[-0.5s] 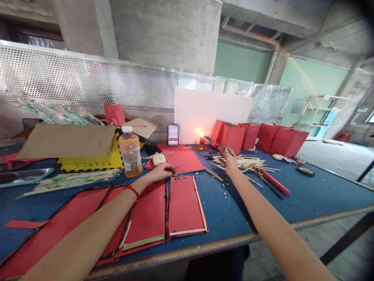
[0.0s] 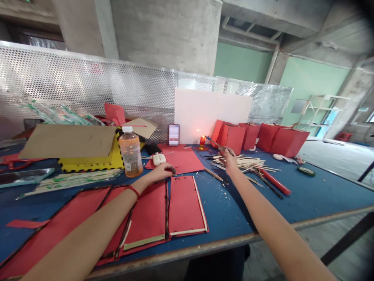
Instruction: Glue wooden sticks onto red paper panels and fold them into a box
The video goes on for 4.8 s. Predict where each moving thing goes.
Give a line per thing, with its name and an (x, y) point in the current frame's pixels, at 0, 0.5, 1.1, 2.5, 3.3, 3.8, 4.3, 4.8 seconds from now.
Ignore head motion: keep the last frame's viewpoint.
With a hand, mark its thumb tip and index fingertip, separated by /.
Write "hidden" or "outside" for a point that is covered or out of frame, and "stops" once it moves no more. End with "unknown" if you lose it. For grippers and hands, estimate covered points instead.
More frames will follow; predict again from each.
long glue applicator stick with blue tape: (217, 144) (217, 145) (217, 145) (186, 145) (190, 146) (194, 147) (207, 142) (186, 149)
right hand: (224, 148)/(223, 148) (224, 148)/(224, 148) (224, 148)/(223, 148) (183, 127)/(185, 136) (180, 172)/(181, 174) (184, 176)/(182, 176) (190, 168)/(191, 170) (187, 175)/(188, 176)

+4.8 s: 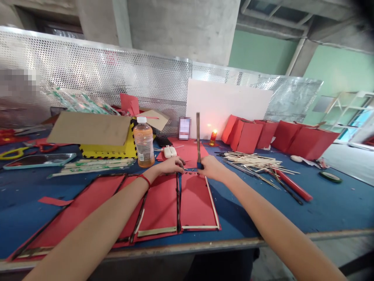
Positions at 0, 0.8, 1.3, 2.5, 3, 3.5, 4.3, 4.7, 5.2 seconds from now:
long glue applicator stick with blue tape: (198, 143) (231, 149) (239, 150) (236, 151) (241, 151) (241, 151) (215, 175) stops
short wooden stick: (188, 170) (187, 169) (183, 169) (195, 171) (197, 171) (194, 172) stops
left hand: (184, 172)/(183, 172) (184, 172)/(182, 172) (176, 168)/(177, 167) (198, 170)/(195, 172) (201, 171)/(196, 172) (203, 172)/(197, 172) (200, 173)/(198, 172) (200, 173)/(199, 173) (191, 170)/(194, 168)
right hand: (198, 169)/(199, 170) (219, 142)/(218, 142) (230, 141)/(228, 141) (224, 139)/(221, 142) (227, 136)/(223, 140) (227, 136)/(223, 140) (205, 169)/(203, 167) stops

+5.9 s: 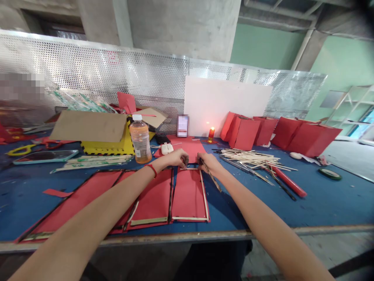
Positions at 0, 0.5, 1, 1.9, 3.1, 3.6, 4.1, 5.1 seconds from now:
long glue applicator stick with blue tape: (209, 173) (208, 171) (202, 177) (201, 169) (192, 164) (197, 153) (210, 148) (230, 143)
short wooden stick: (189, 169) (189, 169) (187, 167) (187, 165) (185, 159) (185, 155) (187, 165) (187, 165)
red paper panels with stick frame: (131, 200) (131, 200) (134, 200) (137, 192) stops
left hand: (184, 169)/(186, 166) (183, 168)/(184, 166) (163, 171)/(169, 168) (171, 165)/(175, 163) (177, 174)/(176, 162) (177, 162)/(176, 159) (176, 168)/(176, 161) (178, 167)/(179, 166)
right hand: (202, 167)/(197, 164) (201, 167)/(196, 164) (198, 168)/(194, 159) (195, 166)/(197, 156) (191, 163)/(195, 157) (193, 157)/(198, 154) (205, 145)/(206, 149) (233, 135)/(231, 140)

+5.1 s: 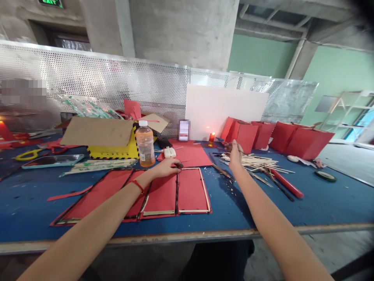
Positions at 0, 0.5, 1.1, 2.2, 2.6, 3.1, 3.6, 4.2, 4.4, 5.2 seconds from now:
left hand: (182, 170)/(182, 169) (182, 173)/(183, 170) (182, 177)/(184, 164) (178, 167)/(184, 165) (177, 168)/(182, 165) (174, 166)/(182, 154) (175, 167)/(179, 156) (174, 167)/(174, 160) (174, 168)/(172, 166) (174, 168)/(173, 167)
right hand: (233, 139)/(231, 143) (224, 140)/(217, 144) (238, 142)/(234, 144) (231, 148)/(232, 147) stops

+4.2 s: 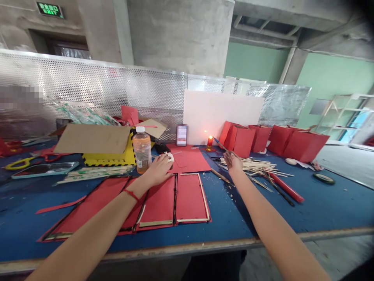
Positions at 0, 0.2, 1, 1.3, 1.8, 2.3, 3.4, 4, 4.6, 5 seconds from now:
long glue applicator stick with blue tape: (226, 149) (225, 149) (226, 151) (226, 150) (225, 150) (225, 150) (225, 149) (225, 149) (209, 158) (207, 158)
left hand: (172, 173)/(173, 166) (172, 174)/(171, 172) (172, 174)/(171, 173) (172, 174)/(171, 173) (170, 174)/(171, 173) (169, 174)/(173, 172) (169, 174)/(174, 173) (169, 174)/(174, 174) (173, 171)/(178, 168) (175, 172)/(179, 167)
right hand: (230, 154)/(230, 151) (230, 154)/(230, 152) (229, 154)/(229, 152) (229, 154)/(229, 151) (229, 155)/(229, 152) (229, 154)/(229, 152) (229, 154)/(230, 151) (230, 153)/(230, 151) (231, 142)/(227, 150) (229, 142)/(224, 150)

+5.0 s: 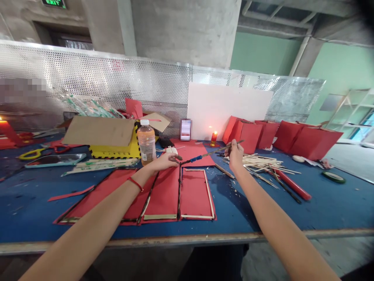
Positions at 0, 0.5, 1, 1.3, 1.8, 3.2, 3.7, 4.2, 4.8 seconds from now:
long glue applicator stick with blue tape: (212, 152) (213, 151) (215, 154) (209, 169) (200, 176) (206, 159) (208, 160) (204, 156) (201, 153)
left hand: (179, 165)/(182, 161) (179, 165)/(181, 161) (179, 164)/(178, 160) (178, 164)/(177, 160) (178, 163)/(176, 159) (186, 174)/(184, 166) (186, 175)/(185, 167) (186, 174)/(185, 166) (185, 171)/(184, 164)
right hand: (234, 137)/(229, 145) (235, 136)/(229, 144) (233, 144)/(223, 151) (213, 170)/(208, 173) (199, 182)/(200, 182) (206, 169)/(205, 160) (205, 170)/(200, 167) (205, 170)/(201, 165) (197, 161)/(200, 159)

